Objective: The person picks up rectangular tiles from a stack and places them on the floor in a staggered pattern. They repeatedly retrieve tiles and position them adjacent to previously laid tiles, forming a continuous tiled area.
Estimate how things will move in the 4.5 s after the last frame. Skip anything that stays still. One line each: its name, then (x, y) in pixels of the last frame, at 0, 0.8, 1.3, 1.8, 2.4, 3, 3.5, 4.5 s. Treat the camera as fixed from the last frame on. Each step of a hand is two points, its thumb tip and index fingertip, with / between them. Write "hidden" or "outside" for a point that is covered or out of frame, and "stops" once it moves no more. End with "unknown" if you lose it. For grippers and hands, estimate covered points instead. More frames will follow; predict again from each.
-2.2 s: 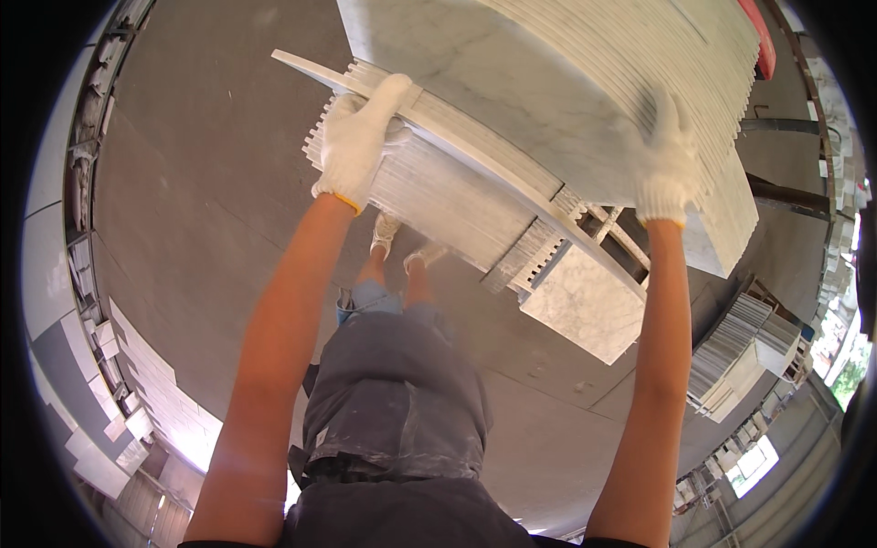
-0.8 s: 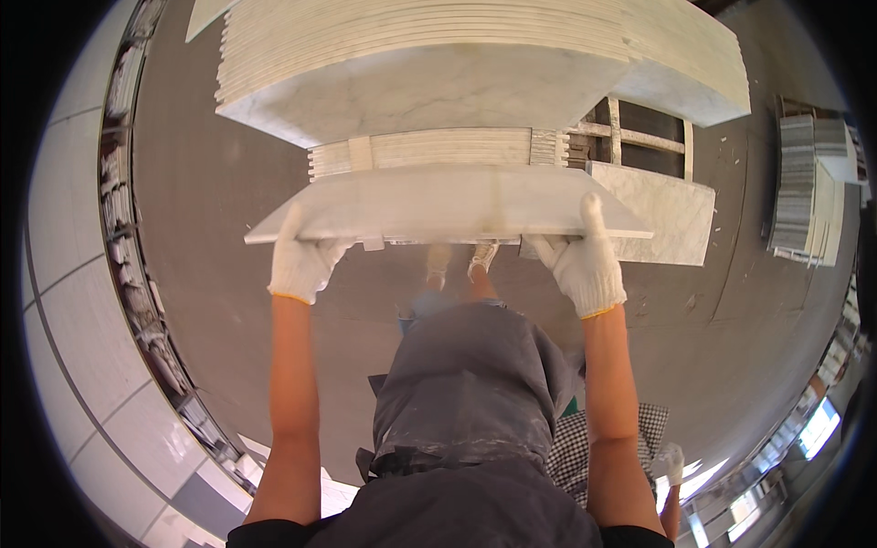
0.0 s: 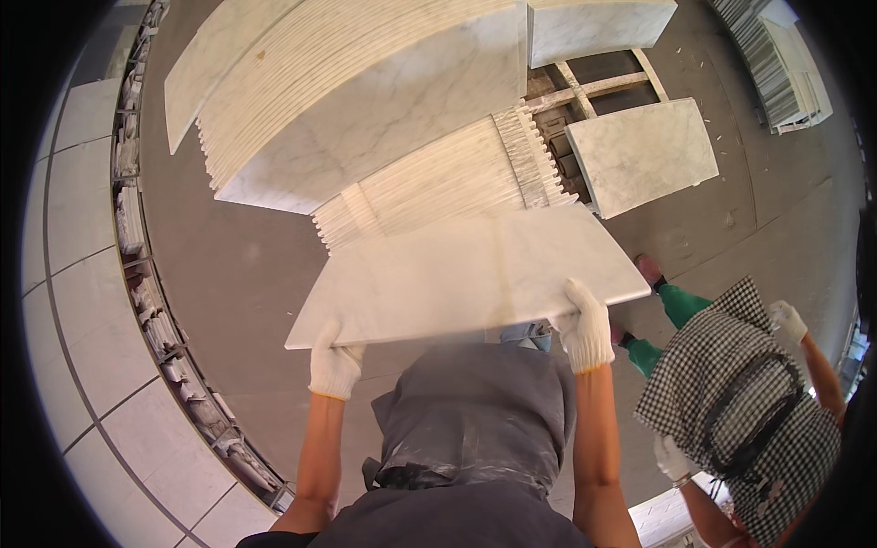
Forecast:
narrow white marble tile with a yellowish streak: (463, 277) (502, 402) (522, 447) (498, 481) (524, 523) (606, 531) (643, 523) (789, 375)
left hand: (333, 321)/(341, 308) (414, 412)/(416, 393) (432, 448)/(434, 424) (414, 471)/(416, 449) (445, 523)/(448, 504) (580, 531)/(580, 518) (653, 508)/(651, 496) (787, 363)/(779, 356)
right hand: (563, 298)/(566, 277) (602, 426)/(596, 415) (611, 473)/(606, 460) (590, 512)/(587, 497) (597, 542)/(594, 531) outside/(625, 544) outside (795, 404)/(792, 399)

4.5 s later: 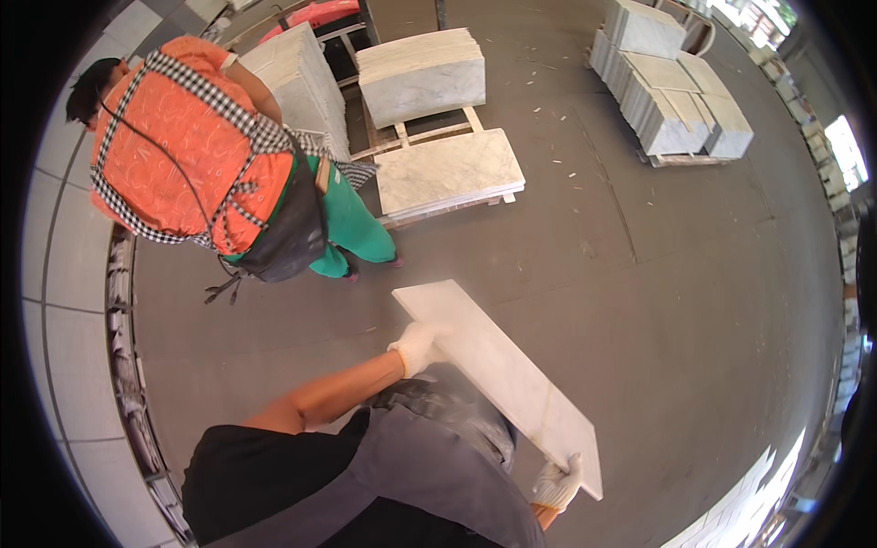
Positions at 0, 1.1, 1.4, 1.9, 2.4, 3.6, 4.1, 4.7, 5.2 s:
narrow white marble tile with a yellowish streak: (507, 375) (537, 176) (546, 150) (541, 127) (536, 114) (504, 114) (518, 122) (508, 102) (458, 109)
left hand: (450, 326)/(453, 324) (480, 168)/(479, 170) (494, 153)/(489, 159) (484, 113)/(479, 124) (474, 97)/(470, 109) (444, 126)/(444, 134) (473, 142)/(468, 147) (469, 92)/(461, 99) (410, 96)/(407, 100)
right hand: (578, 456)/(574, 448) (621, 161)/(614, 164) (614, 113)/(611, 119) (611, 93)/(607, 102) (606, 84)/(601, 90) (566, 74)/(564, 80) (564, 78)/(560, 84) (551, 66)/(548, 72) (507, 79)/(504, 83)

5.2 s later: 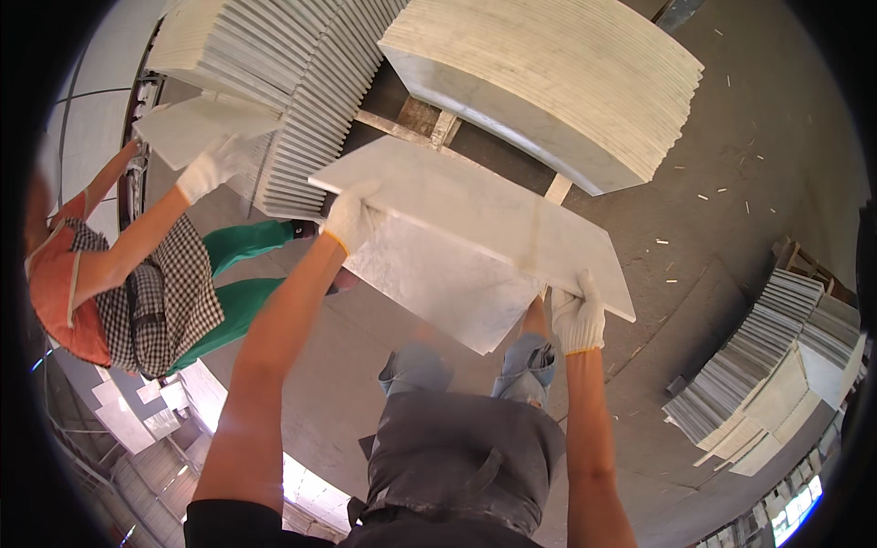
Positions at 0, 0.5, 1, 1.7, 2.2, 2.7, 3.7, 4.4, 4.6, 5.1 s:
narrow white marble tile with a yellowish streak: (480, 219) (489, 169) (494, 160) (511, 123) (495, 116) stops
left hand: (374, 181)/(381, 171) (398, 119)/(403, 116) (400, 106)/(404, 106) (439, 107)/(438, 113) (406, 379)/(405, 351) (329, 391)/(335, 388) (362, 463)/(363, 462) (272, 412)/(278, 413) (251, 380)/(257, 381) (195, 313)/(199, 312)
right hand: (581, 276)/(579, 266) (568, 211)/(564, 209) (564, 188)/(561, 185) (602, 174)/(586, 175) (436, 372)/(444, 359) (340, 400)/(326, 402) (342, 463)/(346, 450) (228, 355)/(233, 360) (227, 297)/(235, 301) (202, 188)/(216, 189)

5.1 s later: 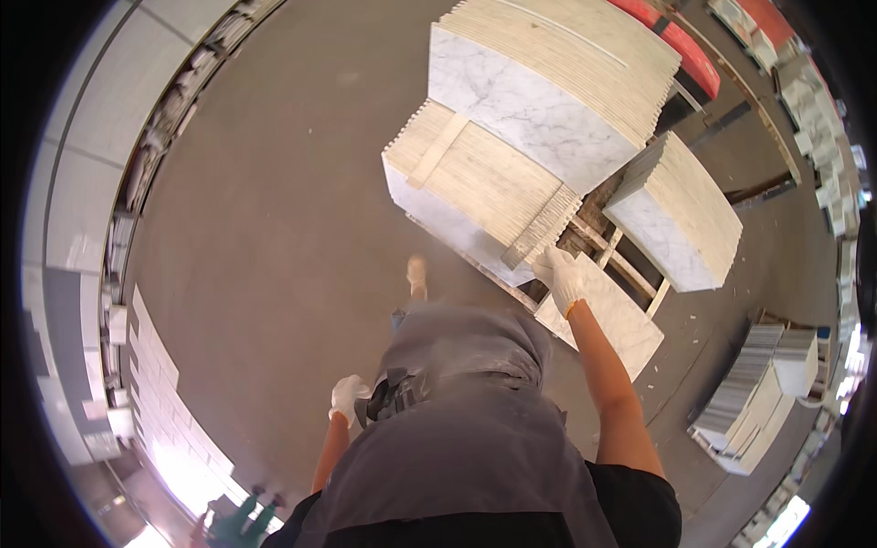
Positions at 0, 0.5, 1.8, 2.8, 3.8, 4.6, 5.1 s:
wide white marble tile with grey veins: (528, 115) (528, 115) (518, 142) (450, 200) (240, 330) (189, 366) (169, 394)
left hand: (360, 381)/(360, 379) (335, 162)/(332, 169) (419, 48)/(406, 50) (353, 142)/(351, 143) (183, 408)/(191, 402) (172, 434)/(178, 432) (158, 451)/(161, 448)
right hand: (550, 248)/(545, 253) (571, 226)/(570, 231) (591, 189)/(609, 189) (582, 225)/(586, 227) (208, 221)/(228, 214) (146, 306)/(153, 295) (130, 340)/(137, 332)

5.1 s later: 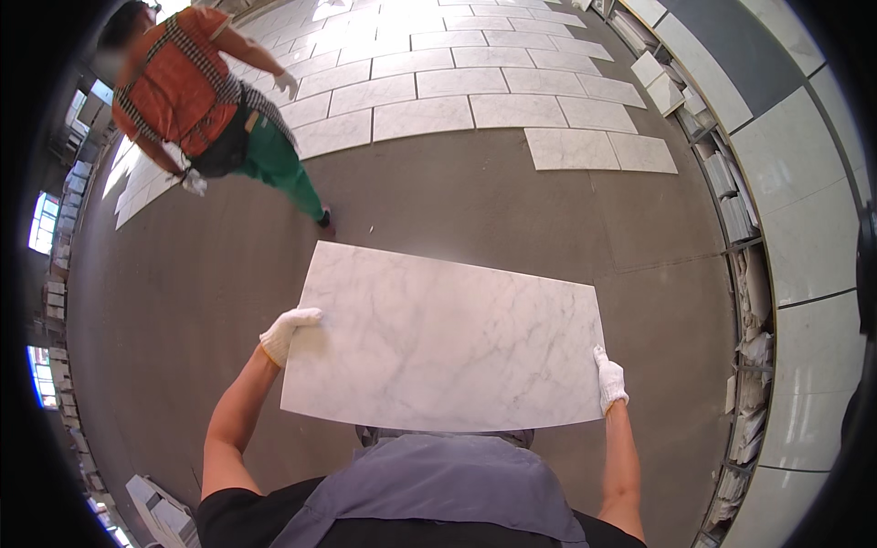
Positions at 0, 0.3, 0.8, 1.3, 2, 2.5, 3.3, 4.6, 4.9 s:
wide white marble tile with grey veins: (447, 342) (468, 250) (437, 153) (457, 120) (507, 127) (503, 125) (514, 108) stops
left hand: (319, 317)/(327, 315) (353, 224)/(361, 226) (362, 111)/(364, 116) (425, 69)/(422, 80) (500, 123)/(493, 121) (475, 101)/(477, 107) (501, 79)/(494, 84) stops
right hand: (599, 346)/(593, 364) (598, 249)/(600, 272) (541, 174)/(548, 196) (530, 158)/(538, 174) (514, 149)/(503, 154) (510, 145)/(500, 151) (509, 136)/(503, 141) (514, 134)/(507, 137) (513, 134)/(505, 146)

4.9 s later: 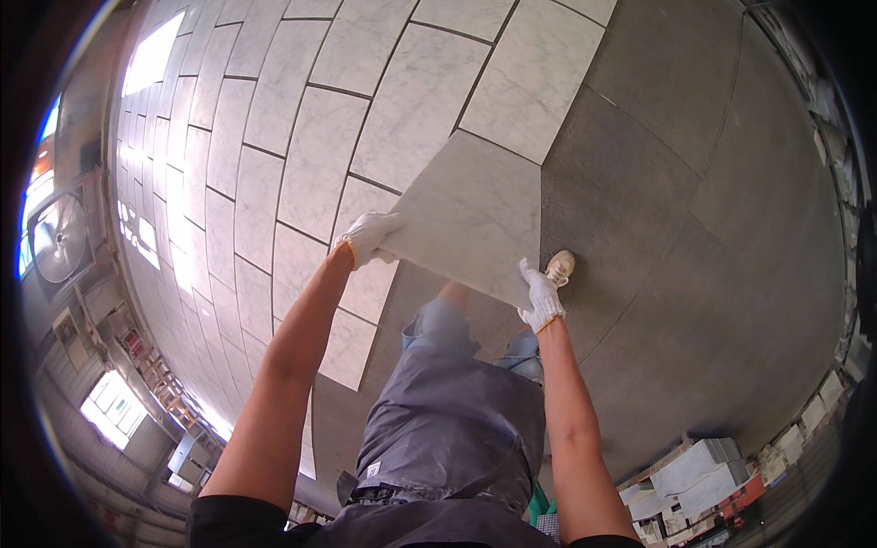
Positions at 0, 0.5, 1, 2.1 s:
wide white marble tile with grey veins: (470, 216) (465, 225) (457, 252) (466, 228)
left hand: (403, 218)/(405, 234) (384, 231)/(400, 237) (459, 304)/(460, 305) (448, 288)/(446, 289)
right hand: (522, 263)/(524, 268) (524, 255)/(512, 264) (506, 295)/(503, 301) (491, 321)/(494, 313)

